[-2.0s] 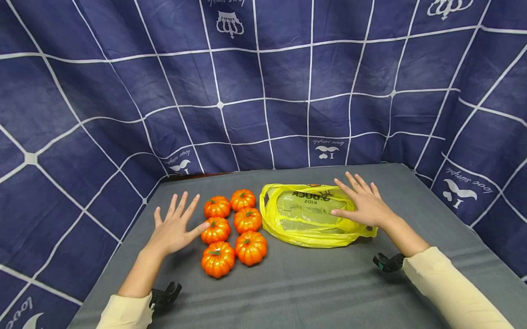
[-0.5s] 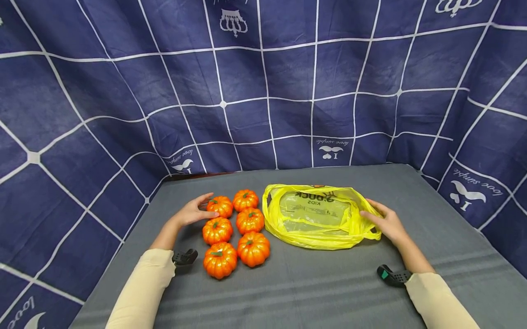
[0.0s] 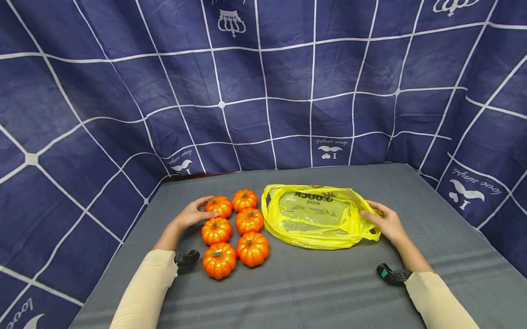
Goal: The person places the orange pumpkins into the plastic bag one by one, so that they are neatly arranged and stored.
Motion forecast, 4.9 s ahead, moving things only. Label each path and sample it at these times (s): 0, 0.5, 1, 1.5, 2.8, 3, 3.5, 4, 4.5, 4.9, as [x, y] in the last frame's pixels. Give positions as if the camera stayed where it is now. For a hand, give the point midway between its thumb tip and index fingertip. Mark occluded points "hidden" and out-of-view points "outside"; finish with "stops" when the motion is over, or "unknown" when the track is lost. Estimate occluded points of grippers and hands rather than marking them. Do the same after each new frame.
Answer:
small orange pumpkin: [219, 207] [217, 202] [218, 193] [241, 189] [301, 194] [309, 196] [322, 202] [328, 202] [336, 207] [338, 206]
left hand: [210, 207] [208, 200] [210, 191] [234, 186] [296, 191] [304, 193] [319, 199] [325, 199] [334, 204] [336, 203]

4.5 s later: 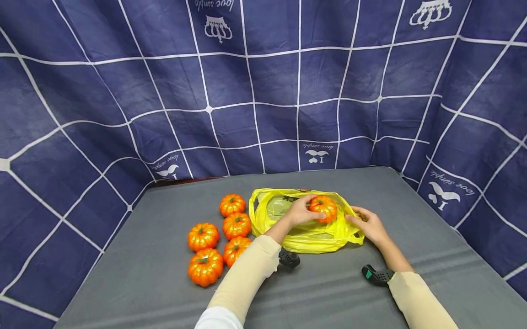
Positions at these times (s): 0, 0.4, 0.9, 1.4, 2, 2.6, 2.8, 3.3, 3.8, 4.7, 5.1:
left hand: [320, 207] [323, 206] [324, 209] [314, 203] [297, 202] [261, 211] [244, 214] [212, 215] [189, 224] [192, 234] [191, 234]

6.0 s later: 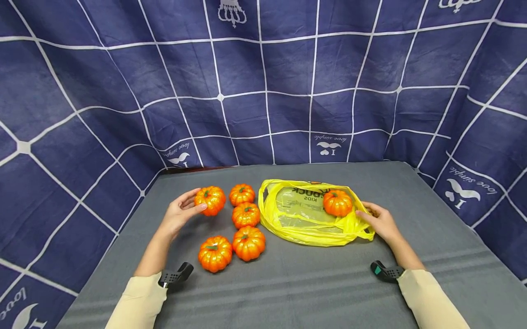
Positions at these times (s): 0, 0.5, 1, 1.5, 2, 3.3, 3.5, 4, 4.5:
small orange pumpkin: [210, 200] [228, 190] [252, 185] [270, 181] [292, 184] [309, 194] [310, 195] [309, 198] [310, 200]
left hand: [197, 198] [216, 187] [241, 181] [261, 178] [284, 179] [303, 191] [305, 192] stops

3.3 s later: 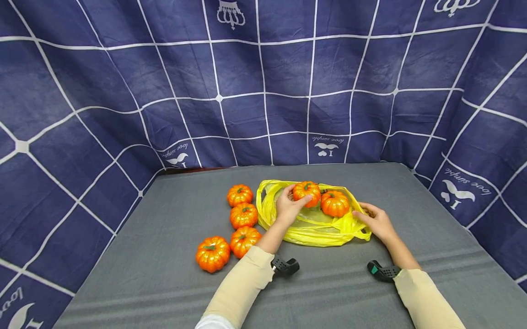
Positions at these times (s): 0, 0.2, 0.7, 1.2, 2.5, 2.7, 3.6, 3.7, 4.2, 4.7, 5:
left hand: [301, 191] [303, 192] [302, 196] [303, 196] [296, 185] [295, 186] [270, 207] [266, 211] [248, 222] [222, 232] [207, 236]

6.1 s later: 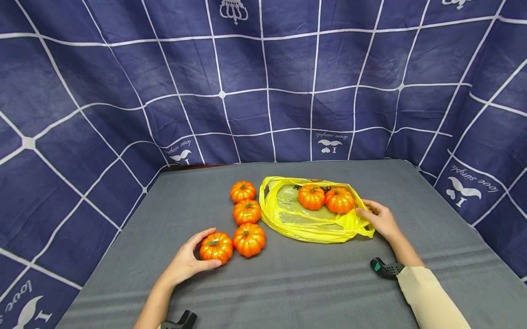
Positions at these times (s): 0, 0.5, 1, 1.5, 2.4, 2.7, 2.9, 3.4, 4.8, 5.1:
small orange pumpkin: [217, 249] [215, 247] [217, 233] [234, 217] [264, 200] [271, 195] [274, 193] [282, 191] [286, 191] [286, 193]
left hand: [213, 249] [212, 248] [213, 233] [231, 215] [262, 199] [268, 193] [273, 190] [281, 188] stops

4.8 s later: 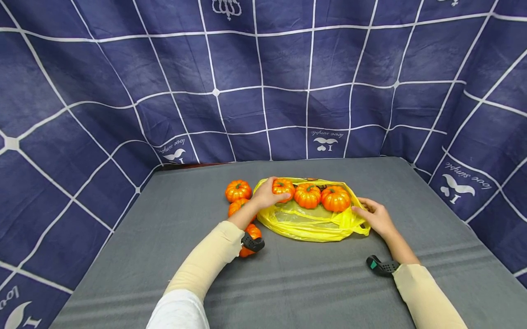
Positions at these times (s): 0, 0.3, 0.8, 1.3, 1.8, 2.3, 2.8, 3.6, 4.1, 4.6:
left hand: [281, 186] [280, 188] [280, 189] [280, 188] [274, 180] [265, 179] [242, 180] [226, 183] [229, 187] [230, 190]

